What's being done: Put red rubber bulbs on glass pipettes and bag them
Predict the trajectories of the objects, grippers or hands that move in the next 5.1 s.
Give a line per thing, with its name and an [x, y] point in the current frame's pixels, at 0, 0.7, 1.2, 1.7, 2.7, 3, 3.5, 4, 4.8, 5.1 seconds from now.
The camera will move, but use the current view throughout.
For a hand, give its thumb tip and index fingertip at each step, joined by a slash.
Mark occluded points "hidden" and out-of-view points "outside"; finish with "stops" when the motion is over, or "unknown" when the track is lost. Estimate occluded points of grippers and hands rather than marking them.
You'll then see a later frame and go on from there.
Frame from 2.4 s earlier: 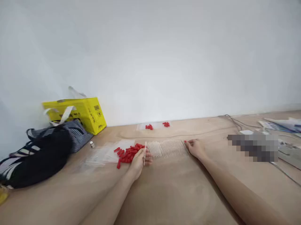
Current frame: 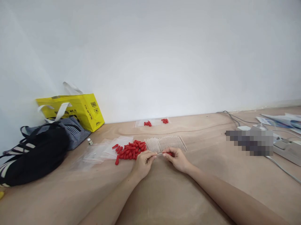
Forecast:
red rubber bulb: [167, 153] [167, 154] [167, 154] [167, 155] [168, 155] [171, 152] [186, 130] [183, 135] stops
glass pipette: [158, 155] [158, 155] [158, 156] [158, 156] [159, 156] [161, 153] [181, 139] hidden hidden hidden
left hand: [156, 156]/[159, 155] [155, 156]/[159, 155] [156, 157]/[160, 157] [157, 157]/[160, 158] [159, 156]/[162, 156] [157, 154]/[159, 152] [156, 157]/[157, 151] [155, 158]/[156, 153] [154, 158]/[156, 152] [143, 145]/[144, 145]
right hand: [163, 155]/[163, 156] [164, 155]/[163, 155] [162, 157]/[161, 156] [162, 158]/[160, 157] [162, 158]/[162, 156] [166, 155]/[167, 152] [180, 132]/[180, 132] [182, 137]/[183, 138] [182, 140]/[184, 142] [182, 140]/[184, 143]

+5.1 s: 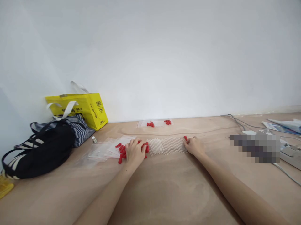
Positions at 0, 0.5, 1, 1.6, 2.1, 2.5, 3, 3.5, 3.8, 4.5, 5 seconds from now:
red rubber bulb: hidden hidden [153, 157] [156, 157] [157, 160] [158, 160] [158, 160] [159, 159] [159, 160] [183, 135] [183, 138]
glass pipette: hidden hidden [170, 149] [163, 156] [163, 160] [164, 160] [164, 161] [166, 159] [167, 160] [188, 142] hidden
left hand: [146, 145]/[147, 145] [146, 144]/[145, 145] [151, 159]/[154, 154] [155, 159]/[158, 158] [157, 160]/[159, 162] [158, 160]/[160, 163] [159, 160]/[160, 165] [159, 160]/[161, 157] [160, 161]/[162, 162] [150, 155]/[150, 149] [150, 154]/[149, 150]
right hand: [185, 142]/[187, 145] [184, 140]/[187, 143] [174, 152]/[170, 150] [168, 160]/[162, 157] [170, 161]/[165, 165] [171, 161]/[164, 163] [167, 161]/[164, 165] [168, 160]/[164, 159] [169, 160]/[166, 162] [189, 141]/[186, 140] [187, 144]/[184, 145]

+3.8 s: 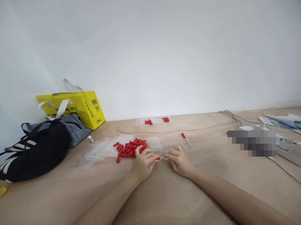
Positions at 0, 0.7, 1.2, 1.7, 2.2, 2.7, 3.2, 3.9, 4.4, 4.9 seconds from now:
red rubber bulb: [157, 159] [181, 133] [181, 135] stops
glass pipette: [165, 158] [186, 139] hidden hidden hidden [187, 143] stops
red rubber bulb: hidden hidden hidden hidden [151, 147] [153, 150] [154, 150] [153, 153] [154, 157] [156, 156]
glass pipette: hidden hidden hidden hidden [171, 145] [164, 151] [164, 151] [162, 155] [163, 157] [164, 156]
left hand: [158, 159]/[160, 160] [148, 153]/[148, 147] [148, 152]/[147, 148] [146, 148]/[146, 149] [148, 150]/[150, 148] [150, 152]/[153, 151] [152, 153]/[156, 151] [154, 153]/[156, 152] [157, 157]/[159, 153] [156, 157]/[159, 157]
right hand: [167, 157]/[164, 159] [187, 138]/[184, 137] [185, 141]/[182, 142] [182, 144]/[185, 145] [174, 146]/[172, 147] [168, 152]/[166, 153] [167, 153]/[164, 153] [166, 156]/[162, 157] [168, 157]/[162, 158] [166, 156]/[163, 157]

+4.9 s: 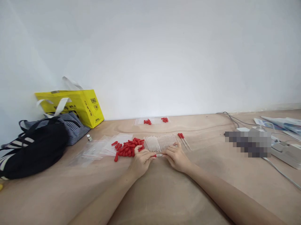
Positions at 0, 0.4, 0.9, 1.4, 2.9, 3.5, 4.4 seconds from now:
red rubber bulb: [154, 156] [177, 135] stops
glass pipette: [162, 156] [182, 142] hidden hidden [184, 143] stops
red rubber bulb: hidden hidden hidden hidden [151, 157] [154, 160] [169, 133]
glass pipette: hidden hidden hidden hidden [161, 157] [162, 159] [176, 138]
left hand: [155, 156]/[157, 156] [144, 151]/[143, 145] [144, 153]/[141, 152] [140, 154]/[138, 156] [153, 157]/[154, 159] [154, 159]/[155, 163] [145, 153]/[145, 146]
right hand: [164, 155]/[161, 156] [181, 140]/[182, 140] [179, 140]/[179, 142] [178, 139]/[180, 143] [168, 158]/[165, 159] [165, 158]/[163, 160] [179, 141]/[178, 143]

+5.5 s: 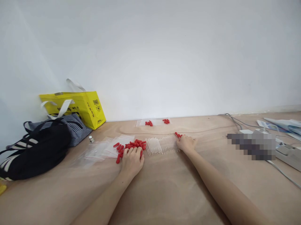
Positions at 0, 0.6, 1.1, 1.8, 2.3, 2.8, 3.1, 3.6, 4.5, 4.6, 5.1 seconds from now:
red rubber bulb: hidden [145, 152] [150, 153] [151, 156] [153, 157] [156, 162] [149, 156] [153, 156] [156, 161] stops
glass pipette: hidden hidden [164, 155] [161, 156] [161, 157] [163, 161] [162, 157] [162, 157] [163, 160] stops
left hand: [142, 155]/[142, 153] [144, 155]/[145, 153] [150, 155]/[152, 153] [152, 156]/[155, 155] [155, 158]/[156, 157] [158, 160]/[160, 164] [155, 157]/[153, 152] [157, 157]/[157, 156] [157, 161]/[159, 164] stops
right hand: [179, 139]/[181, 142] [181, 140]/[182, 143] [175, 155]/[175, 159] [171, 159]/[166, 160] [167, 160]/[160, 158] [169, 163]/[164, 164] [170, 158]/[165, 158] [166, 158]/[160, 157] [168, 160]/[165, 163] [168, 161]/[164, 162] [166, 162]/[161, 164]

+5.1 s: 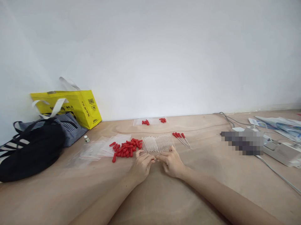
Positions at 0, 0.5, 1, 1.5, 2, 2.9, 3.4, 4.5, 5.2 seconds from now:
red rubber bulb: [152, 159] [152, 158] [152, 156] [162, 137] [174, 134] stops
glass pipette: [159, 159] [160, 158] [160, 157] [168, 142] hidden hidden [179, 143] stops
red rubber bulb: hidden hidden hidden hidden hidden hidden [150, 153] [151, 160] [150, 157]
glass pipette: hidden hidden hidden hidden hidden hidden [159, 154] [158, 160] [158, 157]
left hand: [154, 159]/[155, 163] [154, 158]/[155, 160] [153, 157]/[155, 159] [148, 155]/[146, 143] [142, 154]/[143, 152] [138, 150]/[138, 153] [147, 155]/[152, 152] [153, 160]/[153, 164] [151, 157]/[152, 159]
right hand: [162, 160]/[157, 162] [162, 156]/[160, 160] [161, 156]/[157, 159] [171, 145]/[170, 147] [179, 140]/[183, 137] [174, 138]/[174, 140] [163, 156]/[156, 153] [161, 161]/[157, 163] [161, 158]/[160, 159]

